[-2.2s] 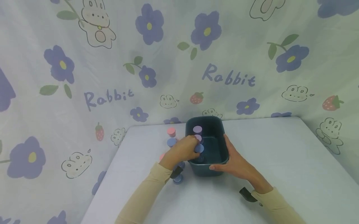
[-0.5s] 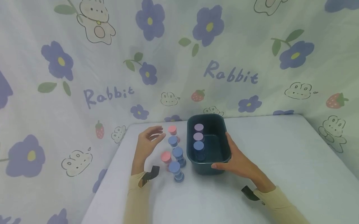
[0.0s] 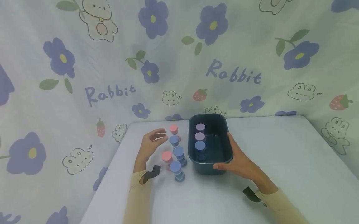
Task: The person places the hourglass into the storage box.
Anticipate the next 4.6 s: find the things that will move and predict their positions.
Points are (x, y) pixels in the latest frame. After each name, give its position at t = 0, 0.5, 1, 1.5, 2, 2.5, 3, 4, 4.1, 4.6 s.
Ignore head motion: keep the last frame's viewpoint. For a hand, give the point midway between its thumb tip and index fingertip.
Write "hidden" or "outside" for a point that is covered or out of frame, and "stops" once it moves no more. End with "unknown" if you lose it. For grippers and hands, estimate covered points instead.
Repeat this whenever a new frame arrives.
blue hourglass: (175, 144) (175, 144) (175, 144) (172, 143) (165, 136) (168, 133) (172, 134) (188, 139) (189, 140) (192, 142)
left hand: (160, 135) (166, 139) (168, 141) (165, 139) (158, 131) (159, 129) (163, 130) (180, 134) (181, 135) (184, 136)

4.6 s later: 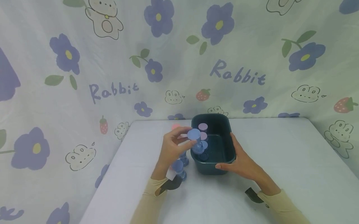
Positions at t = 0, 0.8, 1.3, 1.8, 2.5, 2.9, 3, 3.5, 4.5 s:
blue hourglass: (196, 141) (201, 147) (202, 150) (202, 153) (204, 155) stops
left hand: (188, 136) (196, 142) (197, 146) (198, 150) (198, 153) stops

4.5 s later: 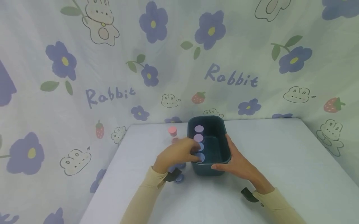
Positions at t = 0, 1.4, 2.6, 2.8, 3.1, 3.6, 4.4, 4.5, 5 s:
left hand: (194, 156) (153, 130) (164, 132) (164, 133) (164, 134) (164, 135) (161, 131) (161, 130) (162, 128)

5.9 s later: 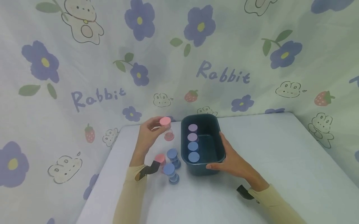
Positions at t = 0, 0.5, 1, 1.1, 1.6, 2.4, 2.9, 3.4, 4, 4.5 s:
pink hourglass: (167, 129) (175, 123) (183, 119) (186, 119) (199, 118) (205, 122) (206, 128) (206, 131) stops
left hand: (160, 123) (168, 117) (178, 112) (181, 112) (194, 111) (200, 118) (200, 124) (200, 128) stops

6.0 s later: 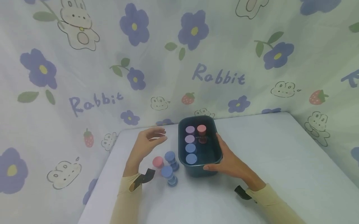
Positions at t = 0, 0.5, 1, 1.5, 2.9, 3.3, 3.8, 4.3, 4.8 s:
pink hourglass: (159, 166) (159, 166) (159, 166) (159, 166) (155, 161) (154, 155) (155, 147) (160, 139) (168, 134)
left hand: (159, 135) (148, 143) (147, 156) (150, 162) (147, 157) (144, 151) (145, 142) (150, 135) (159, 128)

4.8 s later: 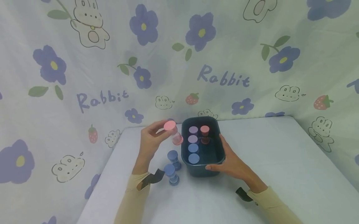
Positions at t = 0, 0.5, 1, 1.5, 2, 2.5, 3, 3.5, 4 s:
pink hourglass: (173, 133) (183, 126) (193, 122) (202, 124) (205, 127) (208, 133) (208, 135) (208, 139) (207, 142)
left hand: (164, 127) (174, 120) (186, 116) (195, 118) (200, 122) (203, 128) (203, 130) (201, 134) (201, 137)

